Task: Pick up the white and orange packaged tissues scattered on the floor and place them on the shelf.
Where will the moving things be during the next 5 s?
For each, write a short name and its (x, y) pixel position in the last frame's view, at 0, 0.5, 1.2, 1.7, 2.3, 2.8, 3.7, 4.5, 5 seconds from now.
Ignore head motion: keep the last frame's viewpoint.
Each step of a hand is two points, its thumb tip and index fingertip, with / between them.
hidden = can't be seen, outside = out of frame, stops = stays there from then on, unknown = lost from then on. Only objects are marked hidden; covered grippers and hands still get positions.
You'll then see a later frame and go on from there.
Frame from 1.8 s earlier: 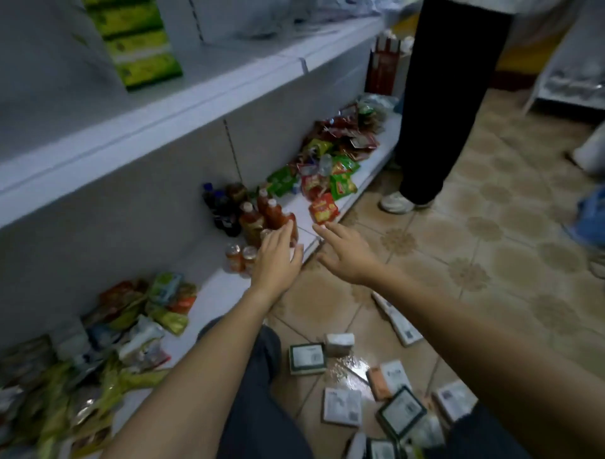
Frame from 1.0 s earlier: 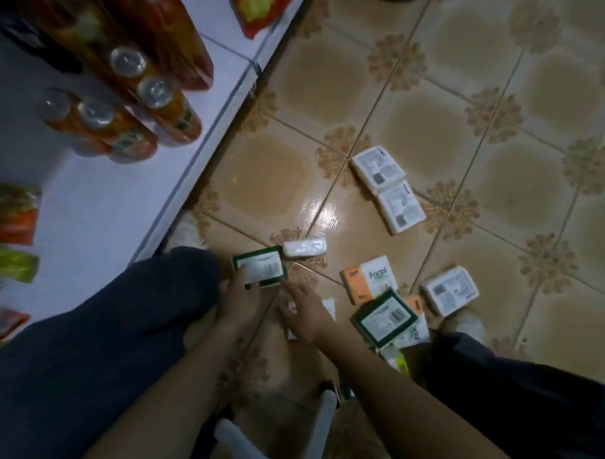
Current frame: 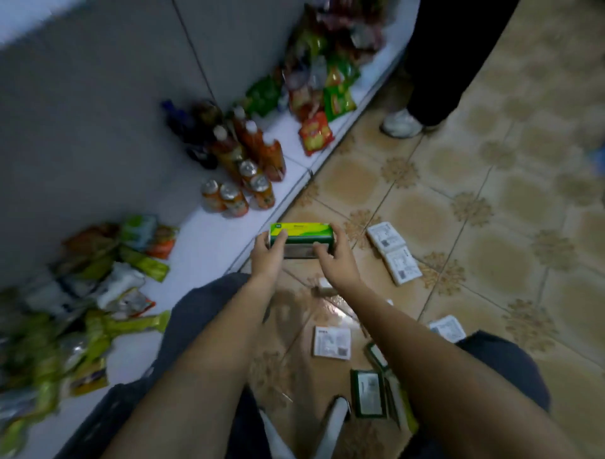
yellow-green tissue pack: (301, 238) (120, 13) outside outside outside stops
yellow-green tissue pack: (377, 356) (377, 356) (377, 356) (377, 356) (377, 356) (377, 356) (377, 356) (390, 336) (397, 278)
left hand: (284, 231)/(275, 234) outside outside outside outside (245, 157)/(226, 114) (371, 332)/(365, 319) (377, 331)/(377, 337) (360, 262)/(359, 251)
right hand: (312, 245)/(326, 225) (171, 13)/outside outside outside outside (283, 201)/(280, 143) (402, 356)/(408, 340) (399, 332)/(409, 326) (423, 291)/(433, 265)

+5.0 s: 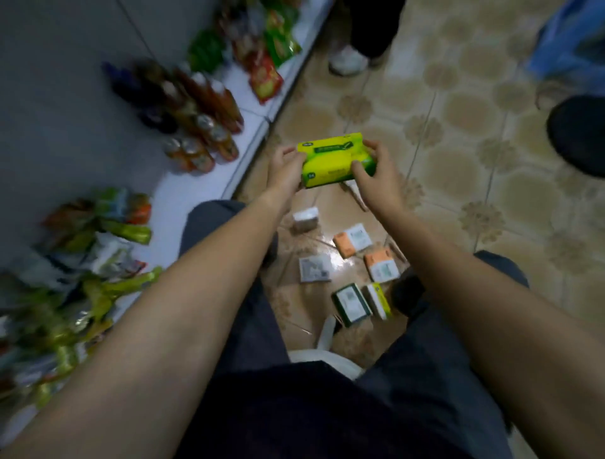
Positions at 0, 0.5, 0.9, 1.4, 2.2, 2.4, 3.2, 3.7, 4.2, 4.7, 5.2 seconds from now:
yellow-green tissue pack: (334, 159) outside outside outside outside stops
yellow-green tissue pack: (378, 300) (378, 300) (378, 300) (378, 300) (378, 300) (378, 300) (378, 300) (372, 294) (372, 277) (339, 145) (107, 17)
left hand: (305, 157)/(302, 149) outside outside outside outside outside (363, 217)/(361, 206) (368, 274)/(368, 265) (374, 260)/(365, 262) (317, 135)/(310, 130) (68, 8)/(54, 27)
right hand: (354, 164)/(362, 143) outside outside outside outside (154, 36)/outside (386, 235)/(397, 219) (382, 279)/(386, 285) (393, 269)/(399, 279) (352, 147)/(364, 141) outside

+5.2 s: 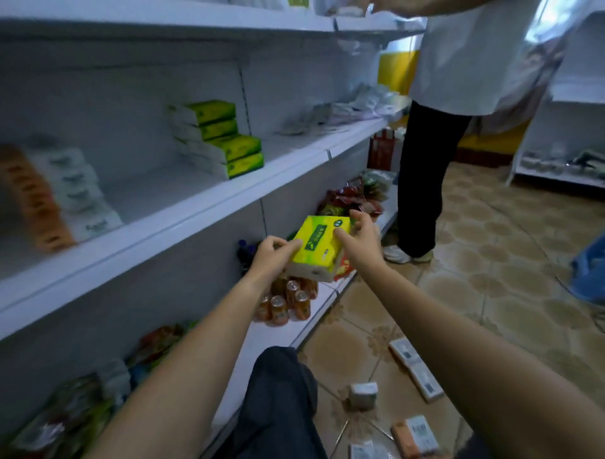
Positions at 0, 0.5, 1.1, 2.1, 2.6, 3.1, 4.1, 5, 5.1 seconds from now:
yellow-green tissue pack: (320, 246) (270, 203) (240, 131) (228, 130) stops
yellow-green tissue pack: outside outside outside outside outside outside outside (397, 276) (373, 250)
left hand: (301, 239)/(292, 245) (253, 191)/(242, 190) (224, 131)/(214, 132) (242, 140)/(221, 133) (342, 249)/(328, 230) (414, 371)/(410, 361) outside (383, 276)/(367, 271) (351, 254)/(339, 246)
right hand: (334, 229)/(346, 212) (281, 185)/(283, 178) (255, 147)/(258, 124) (260, 154)/(265, 133) (360, 248)/(360, 227) (448, 402)/(451, 383) outside (414, 290)/(417, 274) (395, 265)/(397, 248)

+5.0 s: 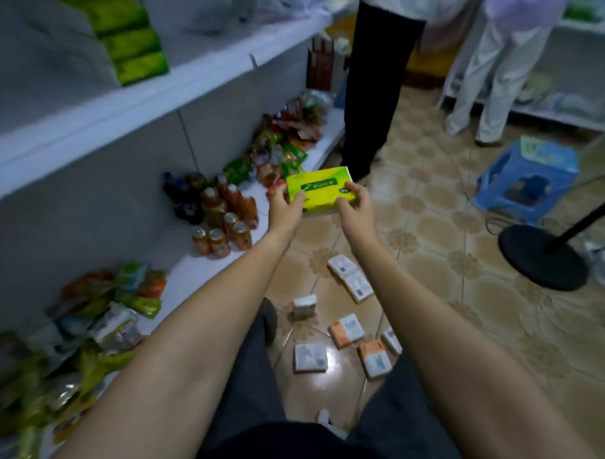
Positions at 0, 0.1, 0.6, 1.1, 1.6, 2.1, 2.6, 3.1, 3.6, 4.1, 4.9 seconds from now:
yellow-green tissue pack: (320, 188) (294, 161) (128, 5) outside outside stops
white and orange tissue pack: (303, 307) (303, 307) (303, 307) (303, 307) (303, 307) (303, 307) (303, 307) (303, 300) (305, 283) (270, 194) outside
left hand: (308, 191)/(295, 187) (274, 169)/(262, 161) (118, 26)/(103, 10) outside outside (225, 164)/(214, 138) (294, 267)/(288, 256) (298, 286)/(294, 291) (305, 276)/(290, 278) (255, 194)/(239, 184) outside
right hand: (337, 201)/(340, 186) (317, 176)/(320, 159) (169, 33)/(167, 10) outside (122, 10)/outside (234, 176)/(232, 148) (318, 274)/(324, 259) (309, 287)/(316, 284) (317, 275)/(316, 270) (280, 186)/(289, 182) outside

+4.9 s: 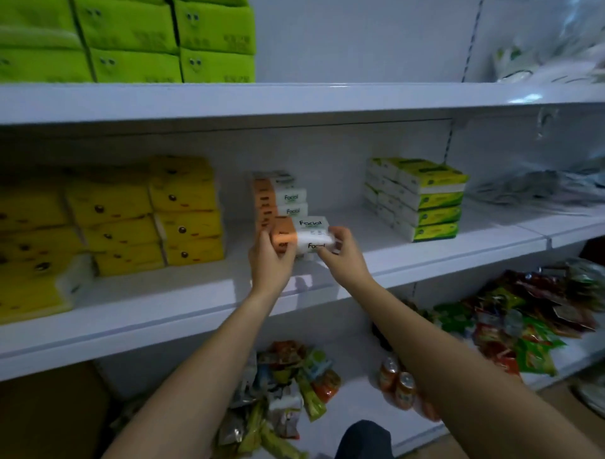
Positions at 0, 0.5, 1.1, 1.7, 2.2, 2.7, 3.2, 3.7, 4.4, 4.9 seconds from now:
white and orange tissue pack: (300, 234) (281, 232) (289, 241) stops
white and orange tissue pack: outside outside outside outside outside outside outside (432, 312) (280, 213) (287, 222)
left hand: (293, 241)/(280, 222) (270, 241)/(256, 225) (387, 297)/(376, 265) outside outside outside outside (385, 281)/(378, 269) (267, 216)/(268, 209) (278, 228)/(271, 205)
right hand: (320, 248)/(328, 229) (296, 252)/(306, 227) (382, 315)/(395, 281) outside outside outside outside (444, 318)/(454, 299) (299, 234)/(307, 213) (316, 255)/(329, 222)

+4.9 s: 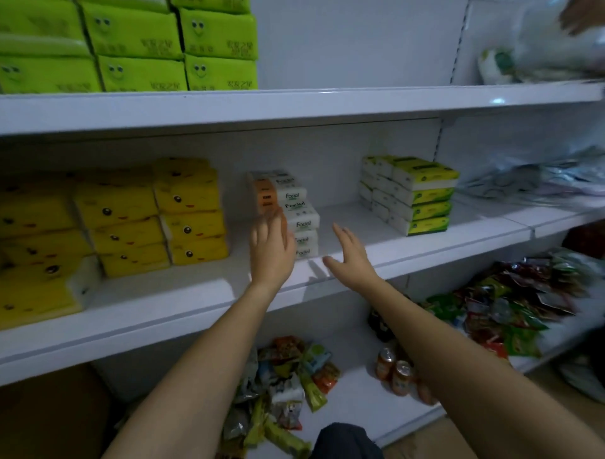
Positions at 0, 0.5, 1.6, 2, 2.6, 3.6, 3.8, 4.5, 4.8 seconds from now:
white and orange tissue pack: outside outside outside outside (602, 409) (293, 208) (291, 203) (294, 210) hidden
left hand: (287, 228)/(279, 207) (496, 406)/(480, 370) outside outside (564, 388)/(560, 371) (279, 214)/(270, 199) (279, 210)/(267, 197) (396, 266)/(381, 237) (593, 448)/(570, 408)
right hand: (323, 253)/(335, 221) (519, 458)/(531, 415) outside outside outside (307, 231)/(306, 204) (302, 228)/(304, 199) (408, 322)/(406, 282) outside

